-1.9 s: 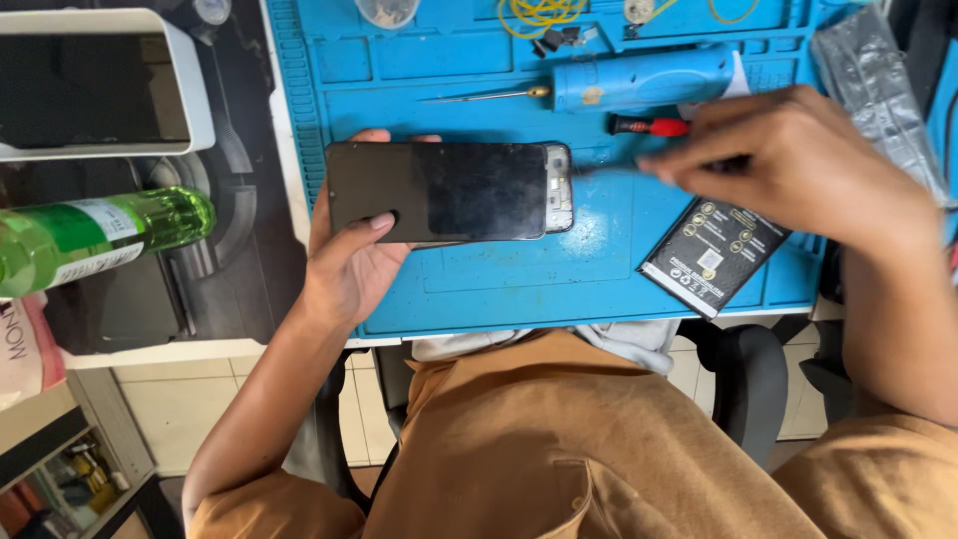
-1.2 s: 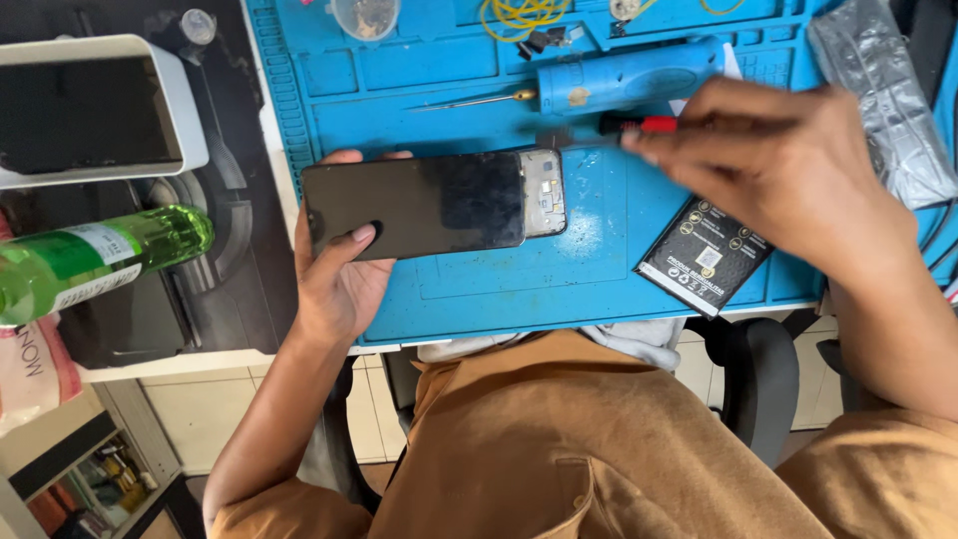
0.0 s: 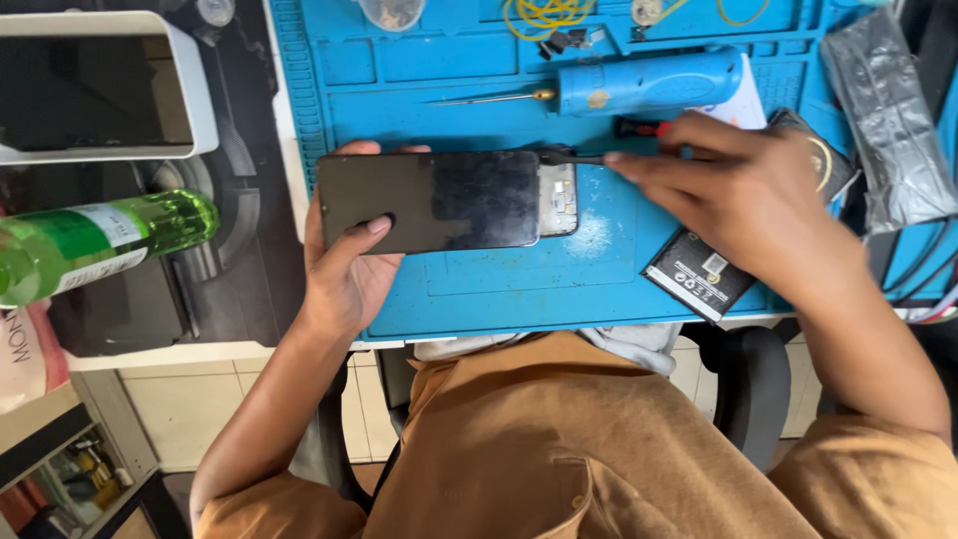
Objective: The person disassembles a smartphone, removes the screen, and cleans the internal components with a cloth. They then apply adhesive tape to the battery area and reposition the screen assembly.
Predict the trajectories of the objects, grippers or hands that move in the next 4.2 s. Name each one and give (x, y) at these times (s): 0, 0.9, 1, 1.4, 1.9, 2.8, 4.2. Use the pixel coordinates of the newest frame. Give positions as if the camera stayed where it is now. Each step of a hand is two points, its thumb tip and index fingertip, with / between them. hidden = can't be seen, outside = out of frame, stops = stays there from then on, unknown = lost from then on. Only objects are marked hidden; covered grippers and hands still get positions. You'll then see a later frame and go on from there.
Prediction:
black toothbrush with red grip: (636, 160) (654, 165) (681, 180) (661, 207) (659, 212) (673, 163) (658, 155)
right hand: (645, 177)/(631, 161) (675, 186)/(660, 160) (682, 197)/(669, 179) (684, 229)/(655, 213) (680, 238)/(666, 217) (690, 187)/(683, 162) (688, 174)/(677, 147)

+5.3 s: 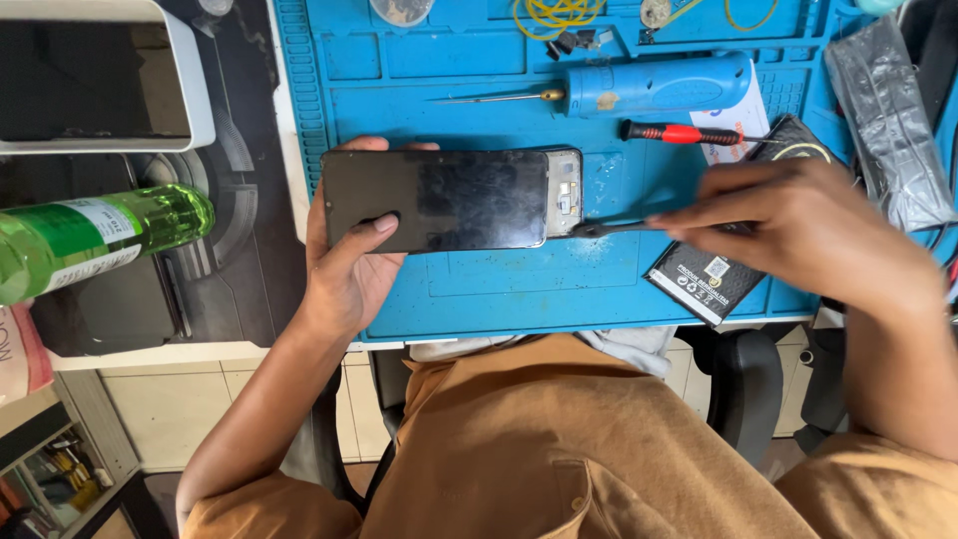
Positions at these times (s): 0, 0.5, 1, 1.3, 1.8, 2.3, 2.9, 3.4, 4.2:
black toothbrush with red grip: (666, 223) (662, 220) (669, 150) (676, 180) (639, 234) (651, 218) (646, 180) (629, 213) (633, 204)
left hand: (391, 224)/(383, 140) (388, 227)/(380, 144) (390, 226)/(382, 142) (390, 225)/(384, 140) (384, 221)/(379, 137) (383, 222)/(378, 142) (380, 221)/(379, 140) (374, 216)/(378, 138) (365, 211)/(379, 132)
right hand: (675, 242)/(647, 218) (693, 246)/(674, 219) (681, 173)/(685, 155) (682, 202)/(675, 187) (656, 259)/(623, 230) (671, 242)/(639, 214) (671, 210)/(656, 184) (645, 236)/(616, 215) (648, 229)/(622, 208)

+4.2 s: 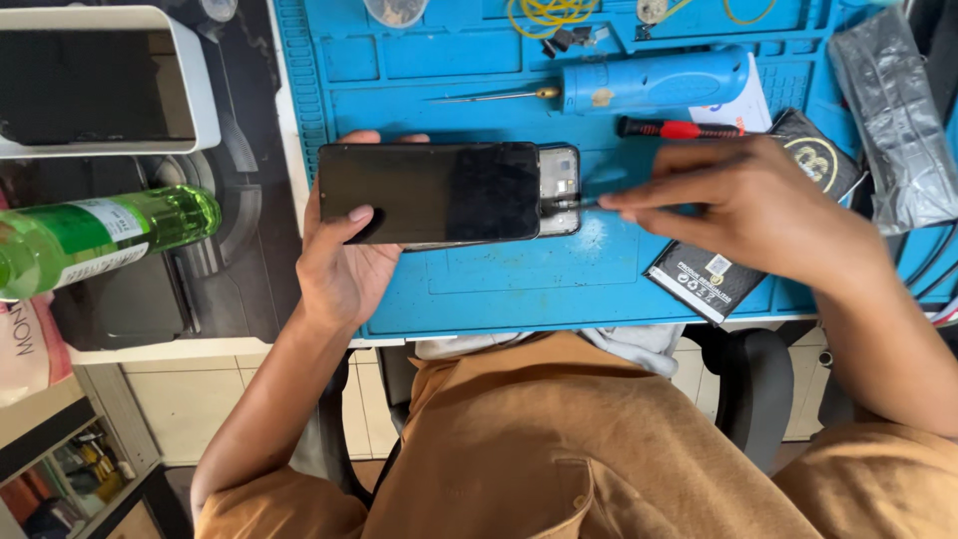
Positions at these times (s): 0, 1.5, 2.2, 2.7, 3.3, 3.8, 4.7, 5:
black toothbrush with red grip: (629, 201) (629, 222) (641, 158) (638, 142) (658, 171) (652, 252) (728, 249) (714, 233)
phone screen panel: (430, 192) (423, 194) (426, 198) (425, 201) (422, 200) (423, 198) (420, 203) (451, 194)
black battery box with gold logo: (753, 216) (753, 216) (753, 216) (753, 216) (753, 216) (753, 216) (753, 216) (777, 260)
left hand: (361, 212)/(374, 135) (362, 213)/(369, 138) (363, 217)/(367, 140) (365, 221)/(369, 146) (362, 221)/(364, 145) (364, 218)/(368, 140) (443, 265)/(378, 151) (486, 284)/(428, 119)
right hand: (644, 225)/(618, 205) (623, 240)/(596, 211) (658, 187)/(657, 173) (646, 170)/(641, 153) (671, 190)/(662, 162) (662, 276)/(641, 249) (730, 322)/(722, 217) (715, 307)/(717, 210)

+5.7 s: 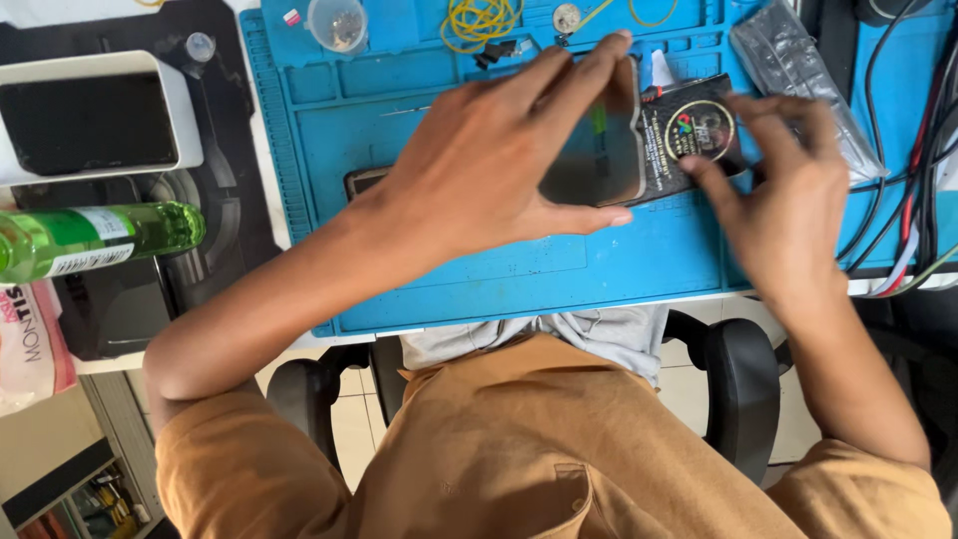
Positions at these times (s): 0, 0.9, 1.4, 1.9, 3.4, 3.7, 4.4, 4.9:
black toothbrush with red grip: hidden (818, 114) (616, 132) (538, 134) (440, 187) (478, 203) (588, 166) (546, 218)
phone screen panel: (596, 135) (616, 161) (546, 150) stops
black battery box with gold logo: (659, 144) (637, 142) stops
left hand: (624, 224)/(619, 27) (653, 188)/(648, 101) (565, 252)/(529, 174) (384, 267)/(280, 172) (374, 261)/(290, 162) (370, 259)/(290, 164) (376, 255)/(296, 160) (378, 254)/(298, 156)
right hand: (695, 167)/(738, 106) (765, 129)/(798, 98) (647, 135)/(633, 119) (567, 125)/(540, 117) (468, 197)/(434, 184) (500, 218)/(475, 208) (593, 171)/(566, 161) (568, 232)/(557, 211)

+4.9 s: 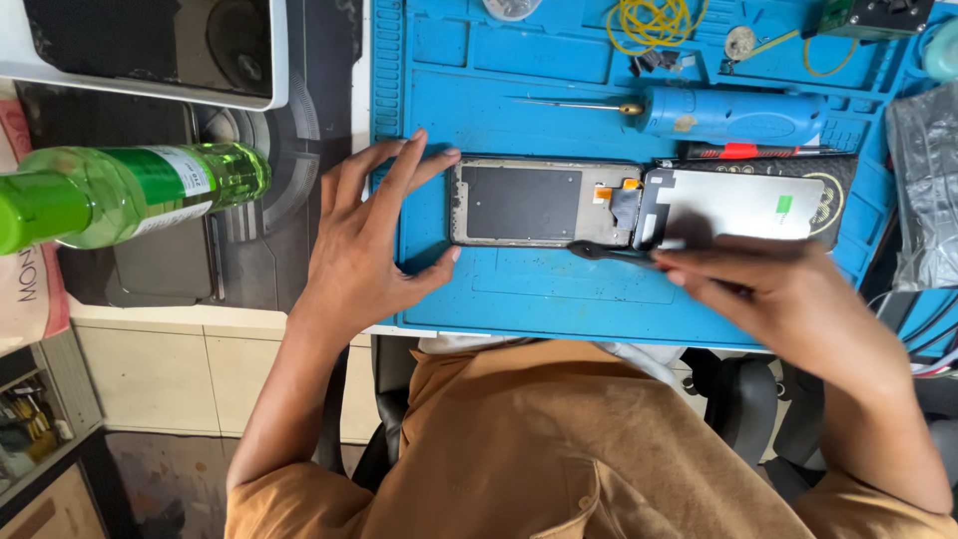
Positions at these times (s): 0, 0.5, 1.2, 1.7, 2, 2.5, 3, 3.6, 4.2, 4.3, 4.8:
black toothbrush with red grip: (659, 264) (603, 229) (560, 233) (554, 228) (568, 145) (596, 173) (652, 175) (653, 204) (651, 266) (658, 252) (644, 281)
left hand: (455, 247)/(418, 128) (453, 247)/(423, 133) (453, 248)/(425, 135) (429, 254)/(421, 136) (453, 237)/(412, 130) (452, 237)/(414, 130) (450, 236)/(411, 133) (447, 231)/(413, 127) (446, 230)/(418, 128) (449, 226)/(425, 129) (436, 187)/(421, 150)
right hand: (681, 286)/(673, 261) (616, 265)/(597, 238) (571, 263)/(550, 244) (562, 247)/(538, 220) (594, 173)/(581, 136) (600, 198)/(588, 174) (660, 199)/(656, 174) (678, 219)/(671, 193) (672, 267)/(662, 238) (678, 266)/(675, 239) (658, 303)/(647, 275)

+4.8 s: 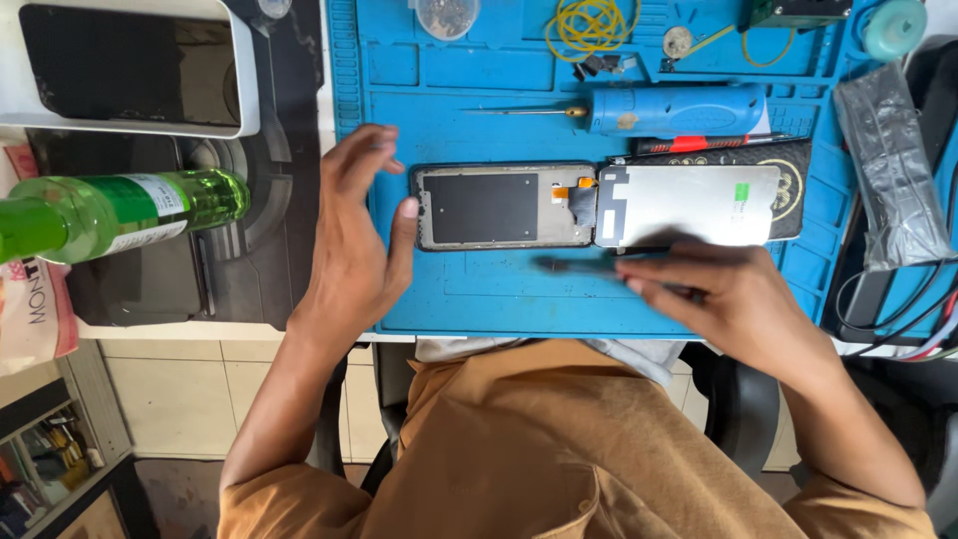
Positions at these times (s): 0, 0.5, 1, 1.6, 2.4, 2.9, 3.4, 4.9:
black toothbrush with red grip: (626, 274) (645, 254) (697, 263) (564, 293) (516, 266) (518, 259) (504, 198) (677, 77)
left hand: (413, 199)/(393, 165) (469, 248)/(431, 153) (538, 274)/(553, 210) (411, 238)/(381, 169) (398, 252)/(374, 167) (397, 251)/(372, 169) (399, 246)/(370, 164) (557, 259)/(588, 133)
right hand: (641, 294)/(628, 267) (653, 267)/(647, 242) (707, 277)/(706, 246) (585, 317)/(573, 282) (528, 286)/(504, 256) (528, 278)/(507, 253) (532, 223)/(513, 192) (710, 129)/(736, 73)

